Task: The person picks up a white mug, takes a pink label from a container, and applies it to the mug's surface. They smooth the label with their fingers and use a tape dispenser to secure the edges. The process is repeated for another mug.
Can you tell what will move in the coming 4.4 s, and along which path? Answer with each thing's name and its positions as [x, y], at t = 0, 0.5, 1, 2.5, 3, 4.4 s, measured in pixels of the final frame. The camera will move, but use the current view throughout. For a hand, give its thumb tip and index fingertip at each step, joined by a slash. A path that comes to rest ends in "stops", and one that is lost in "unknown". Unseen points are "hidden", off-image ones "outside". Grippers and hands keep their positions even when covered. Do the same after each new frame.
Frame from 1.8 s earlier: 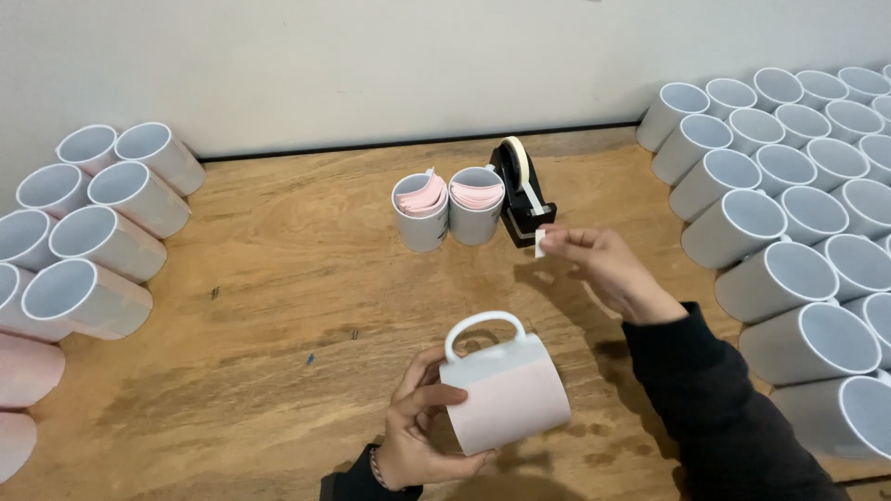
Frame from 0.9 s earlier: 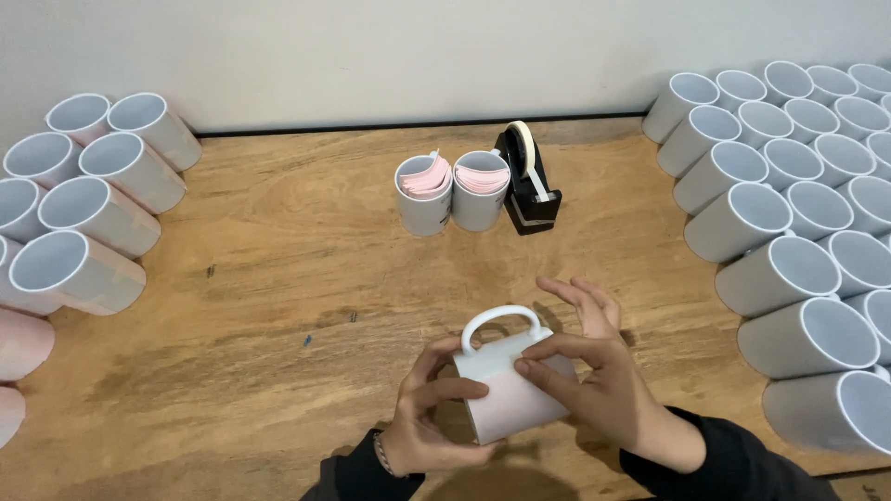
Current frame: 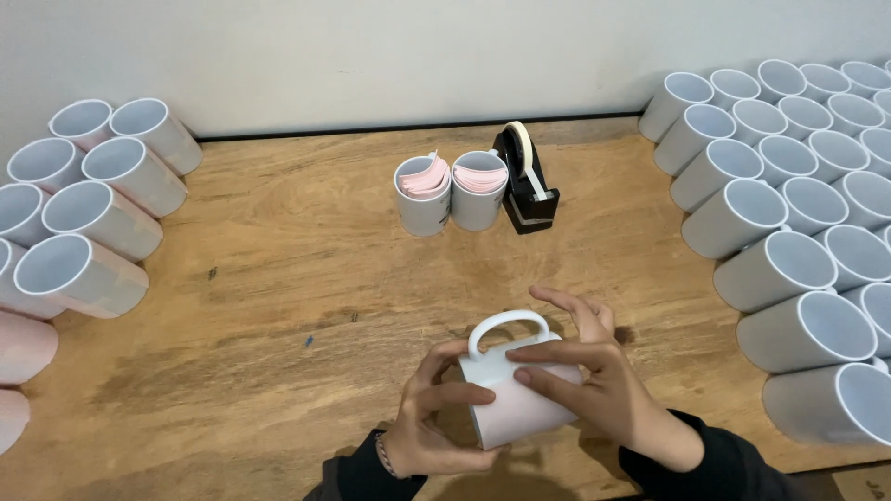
white mug: [519, 390] [505, 372] [517, 367] [517, 362] [517, 362] [492, 355]
pink paper label: [523, 402] [507, 383] [518, 375] [517, 363] [517, 361] [485, 344]
small piece of tape: [522, 363] [498, 343] [515, 336] [516, 326] [515, 324] hidden
left hand: [501, 442]/[489, 400] [481, 428]/[462, 357] [492, 420]/[475, 350] [492, 405]/[480, 336] [491, 405]/[479, 335] [473, 371]/[465, 332]
right hand: [522, 373]/[510, 357] [560, 445]/[546, 338] [566, 417]/[553, 337] [557, 400]/[552, 327] [561, 393]/[553, 325] [572, 202]/[571, 188]

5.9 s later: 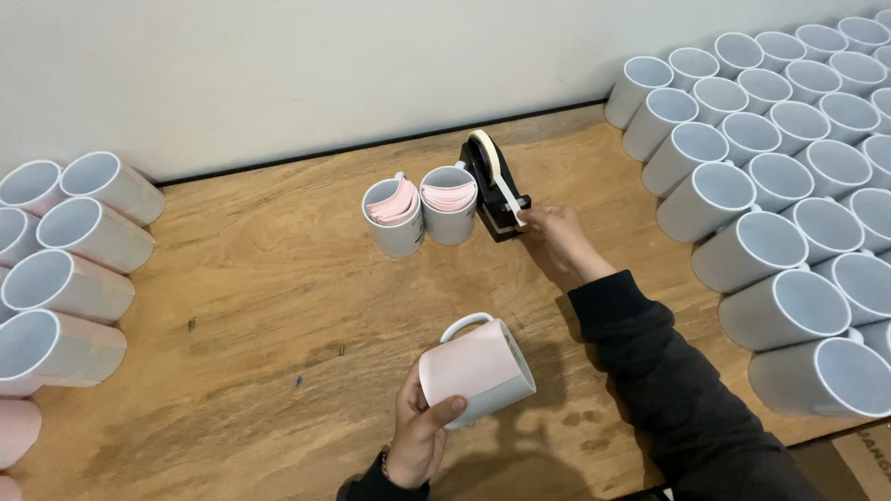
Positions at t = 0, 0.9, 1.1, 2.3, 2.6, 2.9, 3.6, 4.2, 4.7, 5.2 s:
white mug: [476, 372] [455, 356] [453, 356] [471, 369] [477, 378] [481, 380] [476, 403] [482, 420] [487, 418] [488, 417]
pink paper label: [469, 362] [454, 351] [451, 350] [470, 367] [476, 376] [479, 377] [462, 401] [479, 425] [486, 425] [487, 424]
small piece of tape: [519, 217] [506, 304] [499, 383] [487, 396] [489, 410] [488, 415] hidden hidden hidden hidden
left hand: [463, 398]/[448, 349] [456, 388]/[417, 340] [457, 388]/[413, 339] [474, 409]/[428, 348] [476, 413]/[439, 352] [479, 418]/[443, 354] [467, 428]/[452, 337] [485, 473]/[459, 359] [498, 474]/[458, 354] [501, 471]/[459, 353]
right hand: [520, 212]/[520, 218] [516, 306]/[504, 301] [506, 388]/[494, 348] [497, 404]/[503, 384] [496, 404]/[483, 397] [497, 414]/[488, 402] [491, 455]/[526, 353] [512, 464]/[543, 392] [514, 452]/[538, 397] [520, 457]/[539, 397]

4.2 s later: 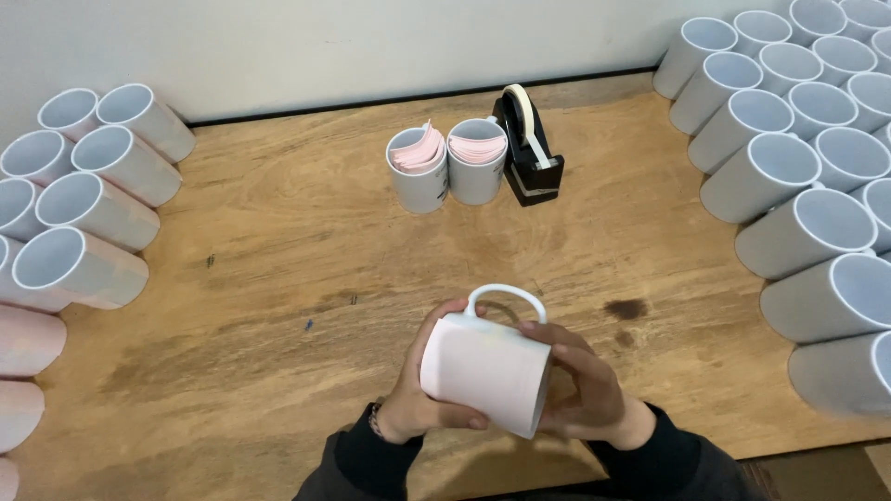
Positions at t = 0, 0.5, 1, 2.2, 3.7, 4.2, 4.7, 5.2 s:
white mug: [486, 372] [491, 370] [493, 370] [499, 384] [493, 371] [491, 377] [488, 393] [479, 397]
pink paper label: [483, 376] [490, 377] [492, 376] [496, 395] [492, 375] [490, 385] [483, 413] [476, 423]
small piece of tape: [497, 331] [502, 334] [503, 335] [516, 359] [507, 335] [504, 344] [497, 376] [489, 393]
left hand: [484, 423]/[467, 306] [497, 425]/[467, 299] [501, 423]/[469, 299] [488, 424]/[480, 312] [489, 408]/[467, 307] [484, 418]/[467, 308] [449, 383]/[457, 351] [472, 386]/[447, 364]
right hand: [514, 424]/[555, 347] [518, 413]/[549, 353] [523, 418]/[551, 354] [515, 424]/[523, 372] [525, 417]/[557, 372] [522, 420]/[566, 368] [539, 411]/[549, 403] [526, 408]/[536, 418]

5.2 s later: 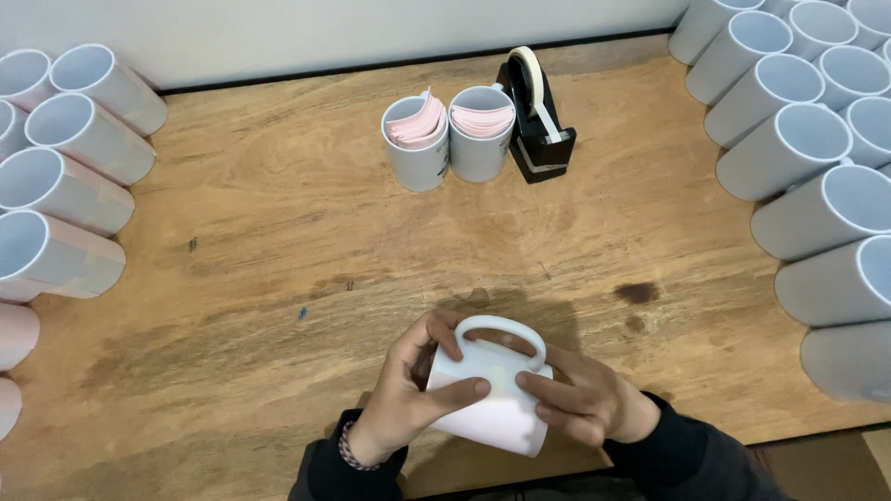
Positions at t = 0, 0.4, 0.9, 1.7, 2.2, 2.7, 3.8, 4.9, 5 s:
white mug: [489, 392] [484, 396] [485, 396] [488, 371] [498, 360] [489, 330] [422, 305] [430, 311] [431, 312]
pink paper label: [486, 420] [482, 423] [482, 424] [486, 374] [498, 357] hidden hidden hidden hidden
small piece of tape: [498, 388] [496, 396] [498, 391] [499, 327] [505, 316] hidden hidden hidden hidden
small piece of tape: hidden hidden hidden [493, 416] [495, 396] hidden hidden hidden hidden
left hand: [483, 385]/[455, 360] [486, 392]/[444, 367] [486, 385]/[442, 362] [430, 340]/[457, 313] [441, 358]/[464, 292] [462, 436]/[403, 268] [382, 322]/[386, 279] [396, 329]/[392, 285] [397, 331]/[393, 283]
right hand: [536, 400]/[549, 414] [511, 368]/[531, 405] [531, 397]/[545, 416] [532, 426]/[588, 357] [510, 417]/[599, 345] [528, 288]/[490, 291] [485, 127]/[483, 115] [466, 110]/[471, 125] [475, 108]/[490, 130]

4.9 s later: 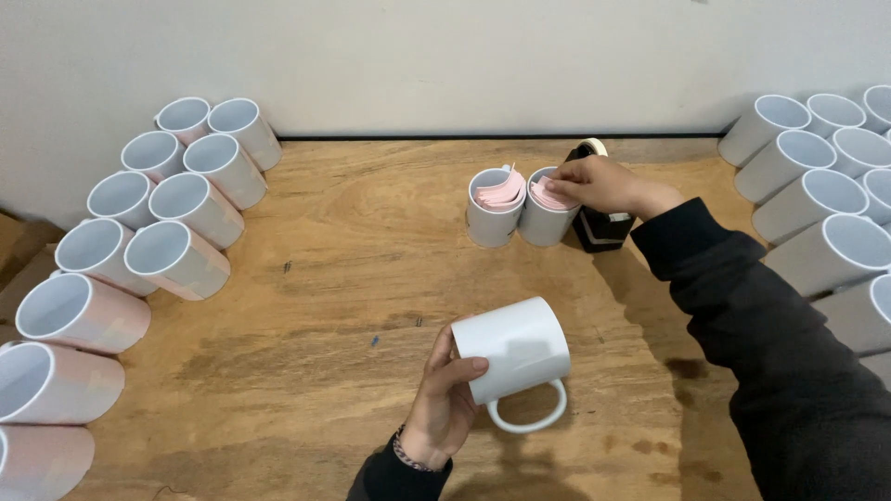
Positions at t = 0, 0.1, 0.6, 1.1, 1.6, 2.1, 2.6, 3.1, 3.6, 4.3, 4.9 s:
right hand: [548, 184]/[548, 196] [554, 183]/[564, 202] [542, 176]/[578, 190] [549, 170]/[571, 191] [550, 171]/[565, 193] [551, 164]/[549, 170] [548, 162]/[557, 137] [568, 174]/[561, 177] [549, 178]/[549, 189] [547, 179]/[559, 193] [551, 182]/[543, 164]

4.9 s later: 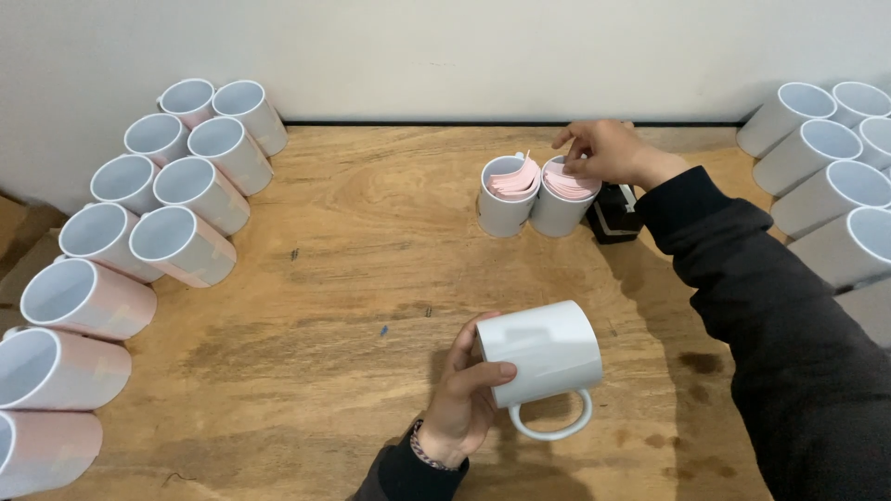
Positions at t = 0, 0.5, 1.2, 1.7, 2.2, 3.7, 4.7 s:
white mug: [539, 354] [538, 353] [539, 354] [540, 355] [538, 355] [541, 362] [579, 388]
pink paper label: hidden [572, 171] hidden hidden [571, 172] [608, 322] [587, 375]
left hand: [509, 366]/[499, 318] [510, 368]/[498, 319] [509, 368]/[500, 320] [510, 368]/[503, 320] [509, 367]/[500, 319] [513, 370]/[503, 323] [546, 394]/[541, 337]
right hand: [565, 171]/[557, 152] [573, 178]/[575, 155] [567, 172]/[566, 176] [568, 169]/[567, 178] [569, 162]/[567, 151] [582, 283]/[566, 282] [613, 416]/[606, 340]

